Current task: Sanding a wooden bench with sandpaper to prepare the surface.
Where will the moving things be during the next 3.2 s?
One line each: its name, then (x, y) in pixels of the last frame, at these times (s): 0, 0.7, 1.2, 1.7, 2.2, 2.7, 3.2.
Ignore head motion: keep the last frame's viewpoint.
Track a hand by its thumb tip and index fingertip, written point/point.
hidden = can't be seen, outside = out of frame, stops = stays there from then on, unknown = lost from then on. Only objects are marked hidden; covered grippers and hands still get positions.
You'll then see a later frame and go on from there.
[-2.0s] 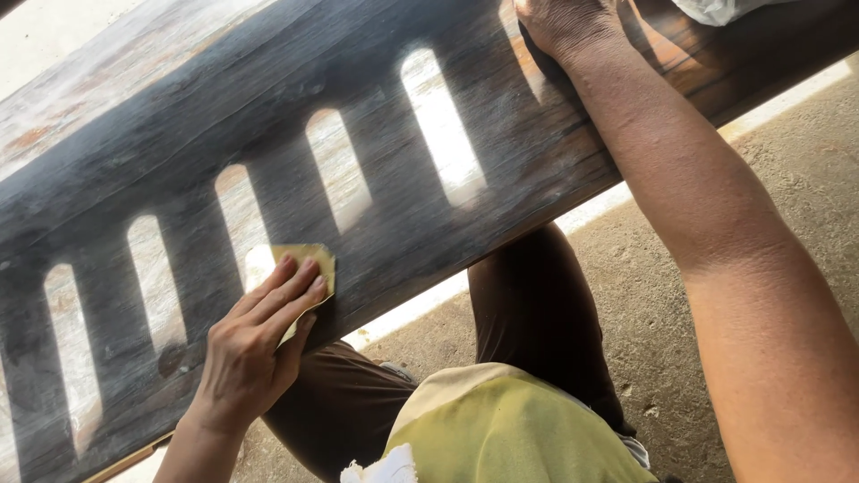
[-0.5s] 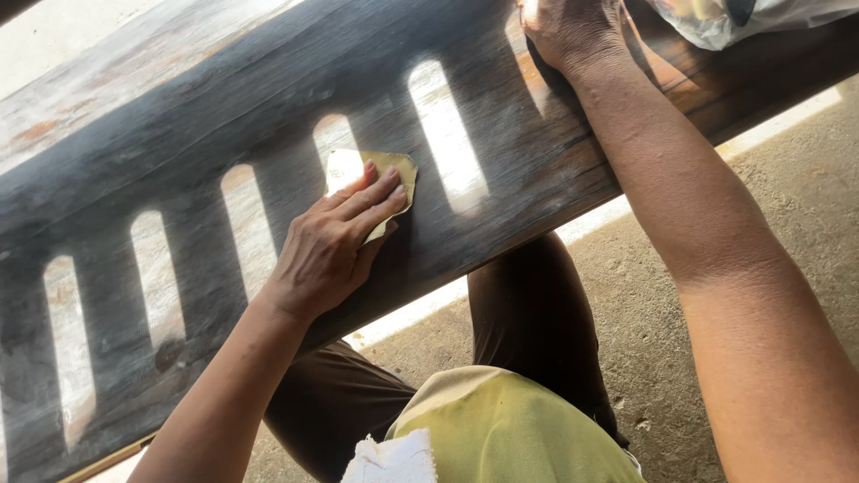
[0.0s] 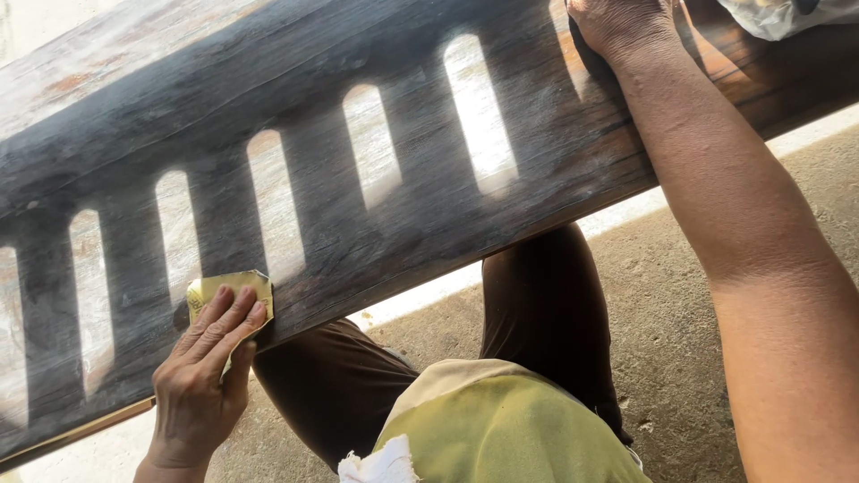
folded sandpaper with yellow backing: (230, 303) (361, 169) (292, 205) (274, 245) (459, 11) (311, 162) (557, 28)
left hand: (257, 330)/(267, 304) (367, 182)/(380, 178) (253, 191)/(293, 176) (200, 228)/(240, 215) (223, 186)/(189, 156) (89, 232)/(31, 224) (115, 331)/(74, 318)

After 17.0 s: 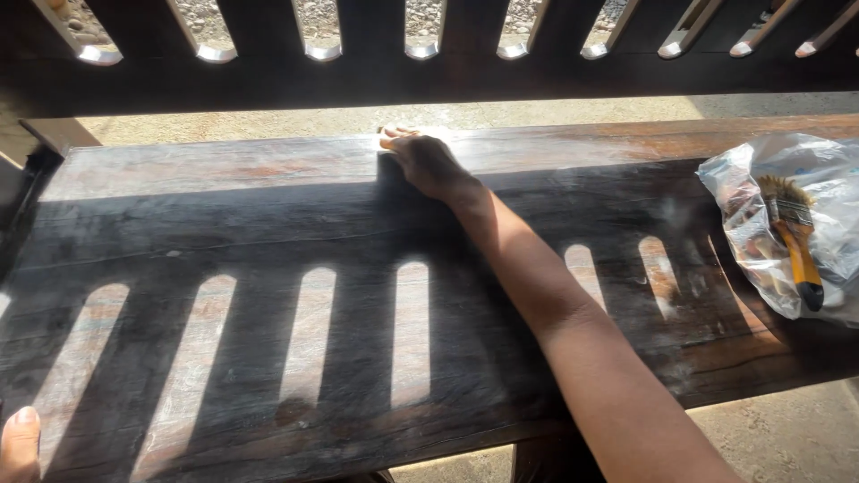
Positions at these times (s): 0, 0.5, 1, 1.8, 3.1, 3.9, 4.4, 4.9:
folded sandpaper with yellow backing: (396, 140) (595, 138) (399, 137) (418, 134) (364, 165) (288, 180) (564, 174) (557, 187)
right hand: (394, 153)/(381, 141) (578, 141)/(576, 133) (395, 145)/(385, 138) (414, 146)/(404, 134) (367, 174)/(349, 166) (288, 190)/(272, 183) (550, 177)/(545, 166) (550, 199)/(545, 197)

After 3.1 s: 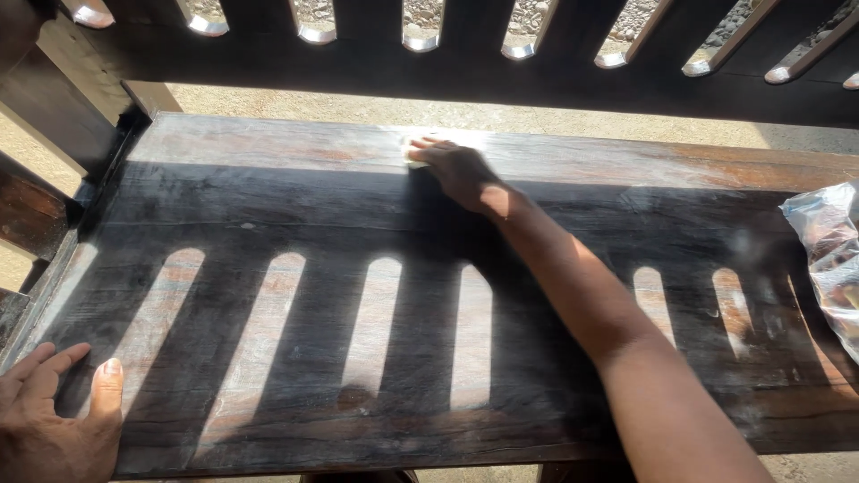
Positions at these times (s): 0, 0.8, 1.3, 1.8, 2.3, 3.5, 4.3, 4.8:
folded sandpaper with yellow backing: (425, 153) (352, 159) (621, 185) (612, 198) (480, 215) (404, 235) (392, 250) (509, 332)
left hand: (113, 377)/(75, 375) (127, 365)/(90, 350) (153, 337)/(114, 310) (292, 278)/(250, 232) (317, 275)/(273, 231) (346, 284)/(302, 229) (249, 357)/(208, 318) (257, 360)/(220, 323)
right hand: (427, 163)/(411, 153) (352, 169)/(336, 161) (607, 186)/(602, 175) (603, 209)/(597, 206) (462, 224)/(449, 205) (387, 260)/(364, 237) (377, 275)/(351, 255) (503, 354)/(473, 337)

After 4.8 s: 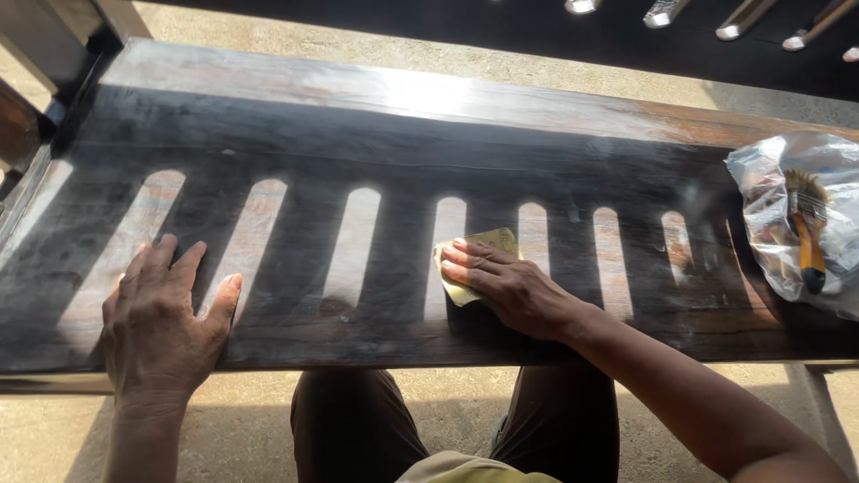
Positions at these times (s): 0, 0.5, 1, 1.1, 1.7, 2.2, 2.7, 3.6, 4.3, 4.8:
folded sandpaper with yellow backing: (476, 263) (295, 191) (426, 235) (371, 208) (425, 216) (248, 154) (432, 192) (662, 214) (477, 258) (462, 282)
left hand: (234, 284)/(197, 249) (238, 280)/(192, 246) (247, 278)/(199, 244) (245, 278)/(197, 244) (249, 283)/(201, 246) (242, 282)/(197, 248) (249, 283)/(202, 250) (252, 280)/(207, 244) (442, 297)/(433, 265) (456, 293)/(481, 260)
right hand: (470, 284)/(442, 267) (278, 219)/(258, 199) (420, 258)/(390, 238) (366, 226)/(336, 211) (414, 245)/(386, 227) (227, 175)/(204, 153) (423, 215)/(401, 195) (637, 223)/(630, 201) (529, 247)/(502, 240) outside/(844, 356)

